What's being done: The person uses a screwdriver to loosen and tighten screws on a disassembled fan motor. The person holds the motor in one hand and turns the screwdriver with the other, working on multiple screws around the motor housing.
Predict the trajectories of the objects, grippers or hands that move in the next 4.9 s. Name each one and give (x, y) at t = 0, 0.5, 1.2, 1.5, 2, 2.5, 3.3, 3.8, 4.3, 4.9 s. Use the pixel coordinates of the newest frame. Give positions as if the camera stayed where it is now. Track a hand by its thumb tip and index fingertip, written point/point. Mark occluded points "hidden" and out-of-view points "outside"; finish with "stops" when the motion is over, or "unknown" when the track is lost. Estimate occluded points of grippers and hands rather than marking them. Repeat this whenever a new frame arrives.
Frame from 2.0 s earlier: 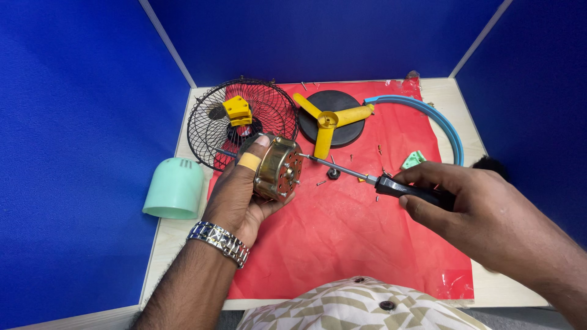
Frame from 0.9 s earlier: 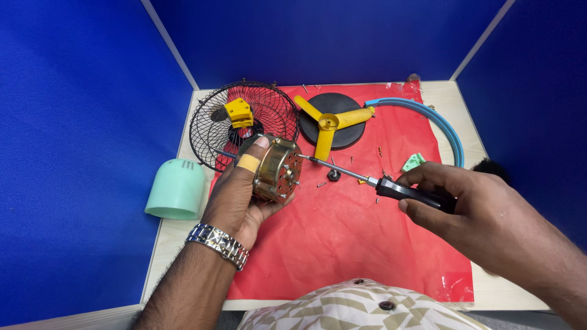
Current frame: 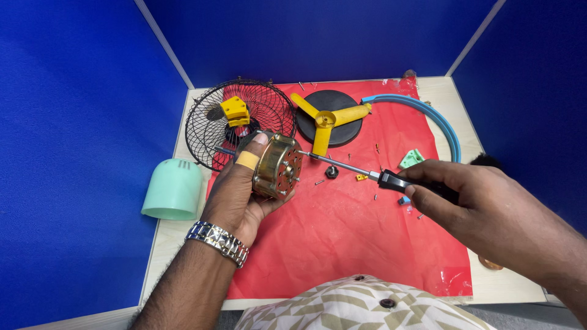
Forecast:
brass-colored fan motor: (276, 166) (277, 167) (278, 167) (281, 165) (306, 169) (307, 173) stops
black-handled screwdriver: (387, 180) (387, 183) (390, 184) (396, 180) (365, 160) (369, 151) (372, 151) (372, 152) (372, 149) (373, 146)
long silver screw: (304, 152) (304, 153) (305, 153) (306, 148) (339, 157) (338, 162) (340, 162) stops
left hand: (259, 137)/(273, 146) (259, 138)/(273, 146) (259, 137)/(273, 146) (257, 137)/(271, 141) (293, 143)/(299, 149) (298, 148)/(299, 155) (300, 148)/(299, 154) stops
right hand: (406, 195)/(412, 186) (410, 201)/(410, 189) (399, 206)/(402, 183) (417, 208)/(421, 202) (350, 153)/(348, 180) (345, 163)/(354, 174) (350, 158)/(353, 171) (348, 163)/(352, 172) (348, 164)/(352, 171) (349, 168)/(354, 172)

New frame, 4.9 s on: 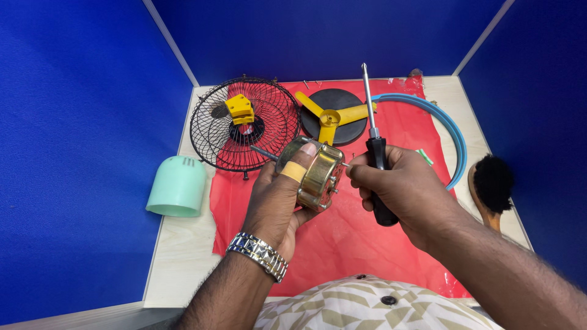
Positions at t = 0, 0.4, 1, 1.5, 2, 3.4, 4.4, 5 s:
black-handled screwdriver: (376, 148) (369, 153) (375, 149) (374, 153) (369, 160) stops
right hand: (352, 170)/(357, 174) (350, 159)/(351, 171) (350, 169)/(354, 172) (352, 169)/(354, 171) (358, 162)/(350, 176) (359, 159)/(350, 176) (357, 163)/(347, 177) (356, 165)/(349, 176)

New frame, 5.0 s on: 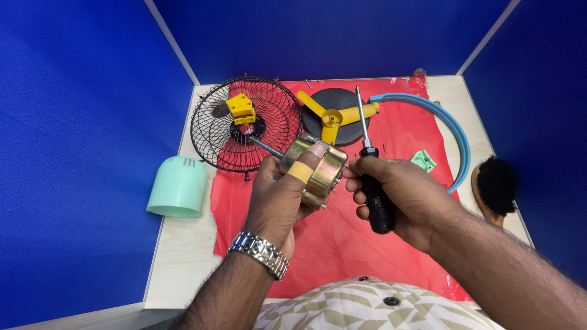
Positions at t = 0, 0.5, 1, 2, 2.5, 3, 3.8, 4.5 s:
black-handled screwdriver: (370, 159) (369, 160) (370, 160) (371, 154) (371, 154) (373, 154) (371, 156) (379, 170)
long silver screw: (349, 168) (352, 168) (351, 166) (352, 165) (347, 163) (348, 163) (350, 165) (361, 178)
right hand: (357, 164)/(350, 176) (358, 161)/(348, 175) (359, 162)/(351, 174) (356, 159)/(353, 170) (355, 164)/(352, 170) (354, 167)/(352, 171) (358, 162)/(349, 173) (365, 176)/(363, 183)

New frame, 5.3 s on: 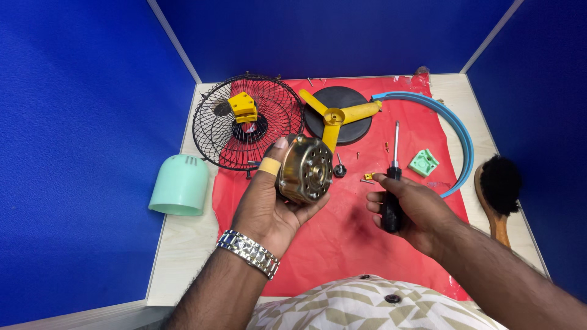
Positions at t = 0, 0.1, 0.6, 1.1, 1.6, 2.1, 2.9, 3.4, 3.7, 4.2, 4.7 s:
brass-colored fan motor: (304, 170) (301, 163) (296, 161) (288, 159) (282, 160) (272, 160) (270, 165) stops
black-handled screwdriver: (393, 176) (387, 171) (384, 172) (398, 182) (390, 190) (376, 195) (378, 188) (376, 185) (373, 186) (374, 190) (373, 192)
long silver screw: hidden hidden hidden (304, 153) (296, 155) (288, 158) stops
left hand: (278, 144)/(296, 148) (271, 138)/(292, 142) (273, 141)/(287, 138) (278, 143)/(282, 134) (276, 146)/(280, 137) (272, 148)/(273, 140) (274, 154)/(271, 151) (271, 152)/(266, 147) stops
right hand: (387, 180)/(376, 183) (381, 178)/(373, 186) (401, 199)/(395, 176) (415, 205)/(410, 187) (418, 197)/(417, 208) (401, 204)/(385, 198) (394, 212)/(391, 188) (400, 214)/(396, 181) (408, 211)/(403, 190) (403, 215)/(403, 197) (406, 213)/(406, 208)

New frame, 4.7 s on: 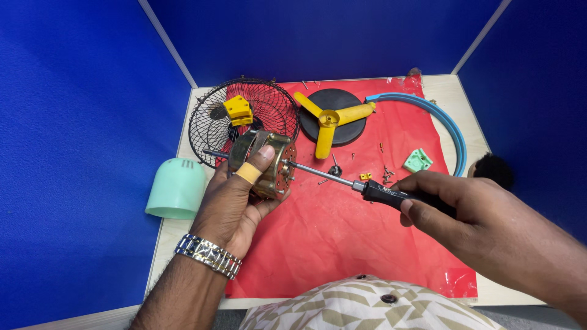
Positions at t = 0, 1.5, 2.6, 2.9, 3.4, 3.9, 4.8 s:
right hand: (406, 212)/(407, 207) (400, 207)/(395, 178) (407, 206)/(399, 176) (407, 216)/(408, 191) (403, 217)/(404, 189) (411, 214)/(412, 190) (415, 211)/(415, 203)

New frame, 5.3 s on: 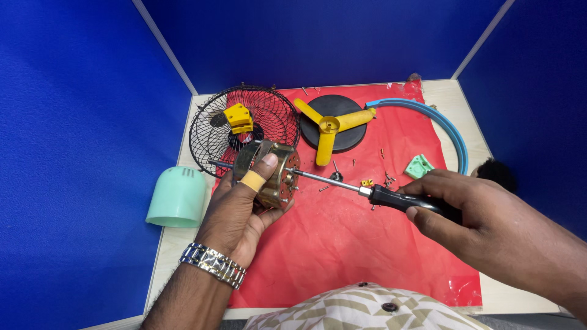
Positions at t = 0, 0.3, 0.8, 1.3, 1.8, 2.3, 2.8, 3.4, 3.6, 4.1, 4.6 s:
right hand: (410, 216)/(405, 206) (405, 221)/(407, 197) (414, 221)/(410, 200) (408, 222)/(407, 203) (412, 226)/(409, 216) (410, 220)/(408, 217) (413, 220)/(411, 216) (408, 219)/(412, 224) (404, 222)/(404, 207) (410, 220)/(403, 202) (405, 219)/(405, 215)

